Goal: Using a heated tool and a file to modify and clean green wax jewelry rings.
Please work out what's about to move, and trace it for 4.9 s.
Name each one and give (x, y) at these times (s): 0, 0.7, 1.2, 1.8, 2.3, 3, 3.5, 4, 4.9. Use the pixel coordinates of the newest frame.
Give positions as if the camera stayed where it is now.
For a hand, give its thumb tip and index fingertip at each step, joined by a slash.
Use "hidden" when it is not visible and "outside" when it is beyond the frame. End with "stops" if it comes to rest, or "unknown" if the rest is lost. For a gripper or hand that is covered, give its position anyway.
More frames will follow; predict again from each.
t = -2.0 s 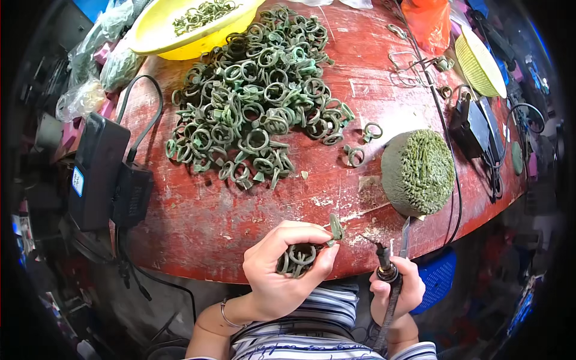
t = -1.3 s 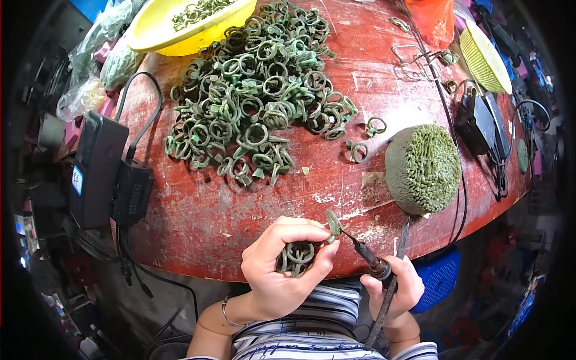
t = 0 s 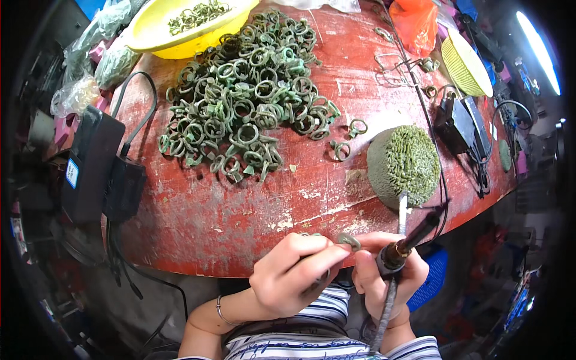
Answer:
black soldering iron: (400, 250) (348, 180) (389, 202) (400, 233) (442, 244) (428, 250) (429, 257) (427, 260) (423, 261)
flat metal file with a blade tip: (393, 283) (365, 231) (384, 265) (397, 270) (456, 249) (428, 239) (434, 242) (432, 244) (429, 246)
handful of green wax rings: (315, 281) (269, 241) (267, 239) (290, 250) (300, 252) (307, 260) stops
green wax ring: (340, 150) (324, 200) (336, 218) (335, 235) (336, 235) (341, 241) stops
left hand: (333, 263)/(343, 250) (267, 224)/(280, 220) (303, 245)/(292, 240) (328, 241)/(330, 219) (331, 240)/(332, 223) (335, 241)/(340, 227) stops
right hand: (356, 256)/(362, 235) (335, 206)/(340, 193) (347, 229)/(353, 214) (356, 247)/(357, 225) (409, 236)/(400, 226) (373, 243)/(374, 236) (370, 247)/(373, 238) (369, 251)/(372, 240) (369, 250)/(369, 240)

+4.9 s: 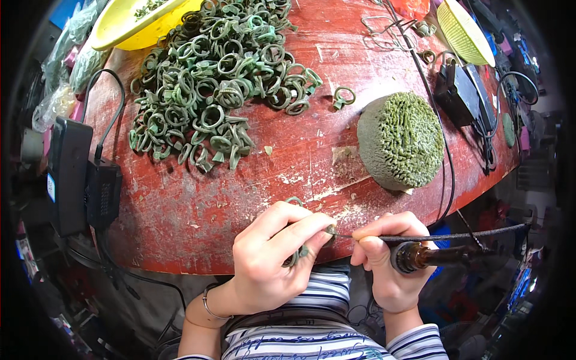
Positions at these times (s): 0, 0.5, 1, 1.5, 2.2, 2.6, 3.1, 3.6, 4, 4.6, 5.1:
black soldering iron: (425, 256) (434, 258) (423, 269) (442, 257) (414, 231) (413, 112) (336, 67) (407, 176) (402, 239) (421, 241) (385, 247)
flat metal file with a blade tip: (432, 238) (440, 238) (421, 227) (437, 240) (419, 280) (429, 198) (356, 114) (423, 258) (404, 260) (414, 266) (395, 276)
handful of green wax rings: (294, 256) (292, 256) (297, 299) (282, 275) (276, 262) (253, 239) (253, 235) (267, 225) (270, 255) stops
green wax ring: (329, 232) (331, 235) (347, 266) (333, 232) (326, 223) (278, 239) hidden hidden hidden hidden hidden
green wax ring: (343, 97) (343, 97) (343, 97) (343, 97) (343, 97) (343, 97) (340, 130) (334, 179) (341, 231) (323, 227) (316, 225)
left hand: (323, 233)/(326, 219) (325, 233)/(331, 217) (345, 279)/(351, 264) (322, 256)/(318, 240) (319, 245)/(307, 230) (250, 219)/(267, 230) (233, 209)/(263, 201) (304, 212)/(311, 179) (324, 246)/(322, 221) (316, 237)/(307, 221) (311, 239)/(299, 223)
right hand: (361, 242)/(362, 231) (379, 239)/(378, 232) (356, 281)/(360, 265) (402, 237)/(395, 228) (385, 250)/(404, 222) (382, 130)/(390, 120) (340, 93)/(359, 89) (351, 197)/(363, 188) (342, 249)/(353, 231) (369, 259)/(368, 230) (350, 266)/(375, 236)

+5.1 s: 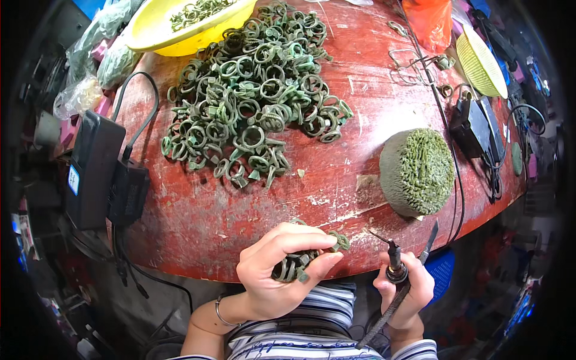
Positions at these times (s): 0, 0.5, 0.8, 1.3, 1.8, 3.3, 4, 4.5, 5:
black soldering iron: (395, 265) (417, 266) (405, 260) (415, 233) (467, 271) (459, 281) (418, 262) (417, 271) (426, 274)
flat metal file with a blade tip: (402, 292) (414, 290) (397, 285) (418, 266) (452, 262) (436, 269) (417, 237) (433, 244) (436, 252)
handful of green wax rings: (294, 265) (306, 271) (314, 260) (309, 250) (312, 264) (312, 266) (311, 271) (315, 262) (309, 261)
green wax ring: (339, 242) (356, 260) (359, 250) (348, 241) (354, 253) (355, 253) (354, 257) (357, 250) (353, 247)
left hand: (333, 254)/(324, 240) (348, 260)/(349, 242) (357, 263)/(356, 228) (347, 260)/(346, 224) (343, 266)/(350, 242) (346, 269)/(350, 242) (354, 271)/(356, 239) (353, 269)/(349, 222) (347, 268)/(348, 225)
right hand: (362, 281)/(387, 256) (362, 284)/(375, 261) (348, 277)/(357, 259) (384, 259)/(367, 255) (412, 264)/(407, 256) (400, 264)/(390, 266) (364, 264)/(360, 258) (358, 268)/(364, 250) (375, 263)/(377, 245)

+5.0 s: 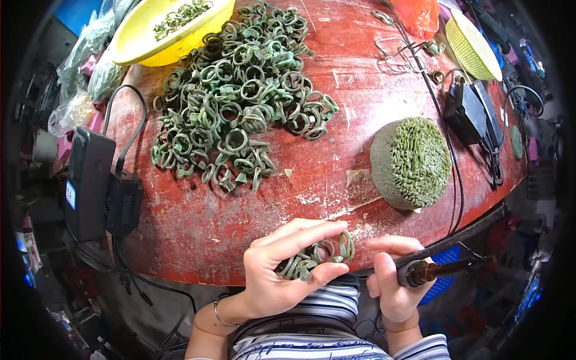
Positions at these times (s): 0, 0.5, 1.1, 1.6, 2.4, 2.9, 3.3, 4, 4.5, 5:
black soldering iron: (427, 271) (417, 259) (417, 267) (422, 267) (361, 150) (370, 158) (350, 125) (371, 208) (389, 237) (394, 247)
flat metal file with a blade tip: (436, 247) (423, 232) (428, 242) (419, 243) (369, 142) (381, 146) (368, 125) (382, 166) (382, 205) (394, 212)
handful of green wax rings: (302, 262) (306, 270) (302, 268) (305, 277) (252, 251) (249, 250) (257, 247) (267, 249) (280, 263) (299, 261)
green wax ring: (346, 247) (350, 252) (347, 255) (355, 257) (276, 256) (268, 250) (280, 248) (292, 254) (310, 266) (327, 272)
green wax ring: (315, 132) (315, 132) (315, 132) (315, 132) (315, 132) (315, 132) (317, 163) (321, 227) (332, 247) (340, 248)
left hand: (342, 268)/(341, 224) (348, 270)/(345, 231) (345, 266)/(342, 237) (350, 269)/(341, 242) (281, 248)/(284, 243) (267, 239)/(279, 244) (288, 240)/(289, 241) (302, 248)/(299, 215) (332, 265)/(322, 230) (350, 273)/(343, 228)
right hand: (372, 261)/(374, 242) (361, 260)/(357, 246) (357, 270)/(358, 251) (361, 264)/(363, 246) (331, 189)/(327, 140) (343, 189)/(340, 154) (339, 162)/(341, 129) (327, 242)/(332, 228) (334, 264)/(340, 248) (341, 271)/(329, 252)

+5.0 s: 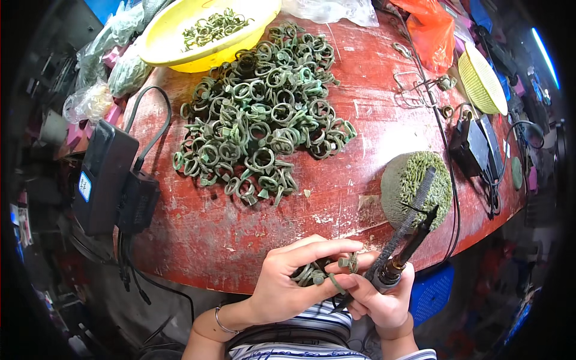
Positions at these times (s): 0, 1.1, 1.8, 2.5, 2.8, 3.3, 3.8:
black soldering iron: (396, 265) (446, 288) (449, 287) (451, 289) (447, 288) stops
flat metal file with a blade tip: (398, 234) (432, 274) (435, 273) (436, 275) (432, 274) stops
handful of green wax rings: (311, 273) (315, 280) stops
right hand: (347, 284)/(338, 267) (400, 276)/(389, 269) (396, 269)/(393, 260) (406, 270)/(400, 264) (393, 275)/(393, 266) (394, 269)/(392, 263) (399, 271)/(393, 268)

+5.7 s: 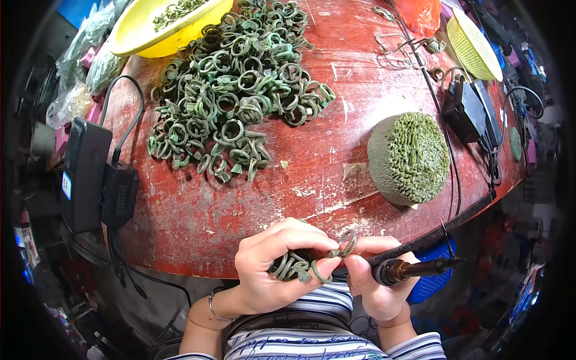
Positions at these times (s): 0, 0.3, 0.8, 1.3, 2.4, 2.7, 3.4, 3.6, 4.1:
black soldering iron: (402, 270) (404, 268) (428, 266) (369, 257) (376, 255) (385, 251) (293, 158) (340, 190) (357, 211)
flat metal file with a blade tip: (428, 239) (429, 238) (432, 271) (384, 283) (386, 282) (391, 283) (315, 222) (356, 270) (380, 274)
handful of green wax rings: (292, 265) (295, 264) (291, 260) (289, 254) (290, 253) (273, 251) (202, 236) (206, 239) (265, 267)
green wax ring: (320, 272) (325, 274) (320, 259) (318, 252) (317, 252) (303, 256) (186, 228) (221, 247) (296, 275)
green wax ring: (346, 245) (346, 244) (330, 229) (322, 219) (322, 219) (318, 230) hidden hidden hidden
green wax ring: hidden hidden hidden hidden hidden hidden (274, 182) (306, 226) (324, 254)
left hand: (336, 261)/(331, 241) (337, 260)/(334, 241) (330, 247)/(319, 233) (326, 239)/(313, 227) (324, 237)/(309, 228) (317, 242)/(302, 228) (178, 206)/(213, 203) (218, 235)/(231, 220) (321, 265)/(315, 236)
right hand: (344, 260)/(350, 248) (347, 261)/(351, 247) (404, 261)/(423, 249) (343, 275)/(373, 256) (346, 276)/(372, 256) (346, 267)/(370, 246) (280, 190)/(297, 192) (300, 228)/(300, 221) (323, 255)/(324, 244)

